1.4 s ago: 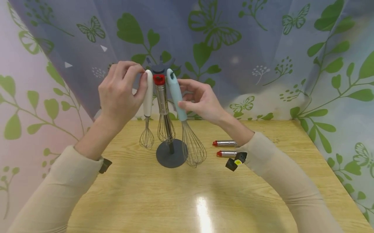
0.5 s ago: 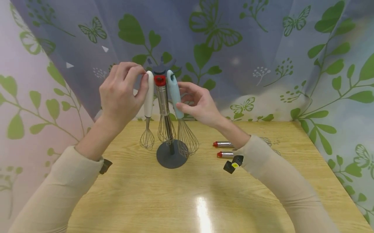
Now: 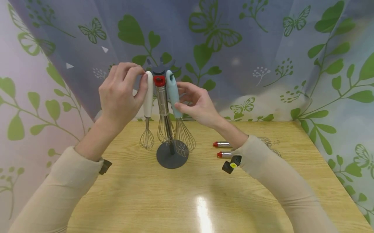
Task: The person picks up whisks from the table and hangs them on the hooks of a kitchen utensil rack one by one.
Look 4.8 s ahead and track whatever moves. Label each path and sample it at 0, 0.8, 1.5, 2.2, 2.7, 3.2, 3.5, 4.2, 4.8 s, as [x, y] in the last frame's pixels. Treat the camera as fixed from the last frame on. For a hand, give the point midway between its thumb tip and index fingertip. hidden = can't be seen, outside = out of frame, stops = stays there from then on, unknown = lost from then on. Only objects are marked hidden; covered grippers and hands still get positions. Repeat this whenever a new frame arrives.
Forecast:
right hand: [175, 96] [174, 95] [175, 96] [185, 99] [195, 107] [208, 113] [214, 117] [219, 127] [221, 137]

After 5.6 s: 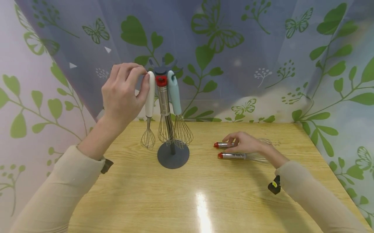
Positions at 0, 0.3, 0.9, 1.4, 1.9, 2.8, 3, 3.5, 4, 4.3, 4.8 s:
right hand: [223, 145] [222, 148] [222, 150] [222, 152] [223, 154] [222, 156] [222, 156] [222, 155] [220, 152] [221, 149] [220, 143]

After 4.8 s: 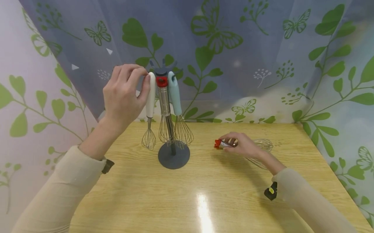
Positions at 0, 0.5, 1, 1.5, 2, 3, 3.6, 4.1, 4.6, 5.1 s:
steel whisk with red cap: [243, 151] [240, 149] [236, 146] [232, 141] [227, 136] [216, 126] [210, 120] [205, 116] [201, 113] [199, 109]
right hand: [220, 144] [217, 140] [214, 135] [212, 129] [209, 123] [204, 112] [202, 106] [198, 102] [196, 96] [194, 91]

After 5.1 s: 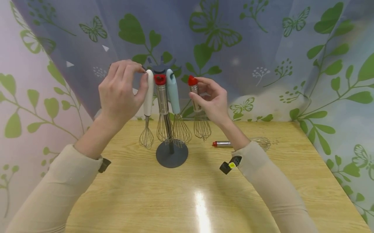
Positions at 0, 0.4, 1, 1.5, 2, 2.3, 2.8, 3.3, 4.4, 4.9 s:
steel whisk with red cap: [198, 107] [195, 105] [195, 102] [195, 99] [195, 98] [196, 98] [195, 98] [193, 99] [189, 99] [186, 99]
right hand: [193, 89] [190, 86] [188, 81] [188, 78] [187, 78] [187, 77] [184, 79] [182, 81] stops

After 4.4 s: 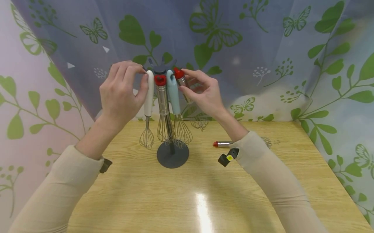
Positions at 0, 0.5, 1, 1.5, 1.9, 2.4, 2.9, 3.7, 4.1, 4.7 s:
steel whisk with red cap: [189, 99] [187, 99] [184, 100] [182, 100] [181, 100] [183, 100] stops
left hand: [145, 75] [145, 75] [145, 75] [145, 75] [145, 75] [147, 74] [153, 76] [160, 78] stops
right hand: [182, 82] [182, 82] [181, 83] [180, 83] [180, 84] [182, 83] [185, 76] [182, 73] stops

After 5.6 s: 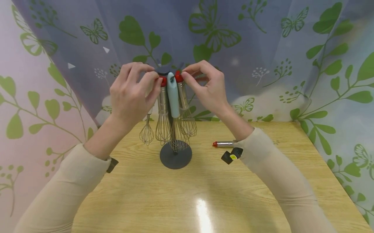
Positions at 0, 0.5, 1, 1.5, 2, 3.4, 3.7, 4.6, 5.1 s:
steel whisk with red cap: [185, 106] [185, 107] [186, 110] [186, 111] stops
right hand: [184, 76] [185, 78] [186, 81] [186, 82] [186, 84] [201, 108] [203, 115] [211, 128] [213, 130]

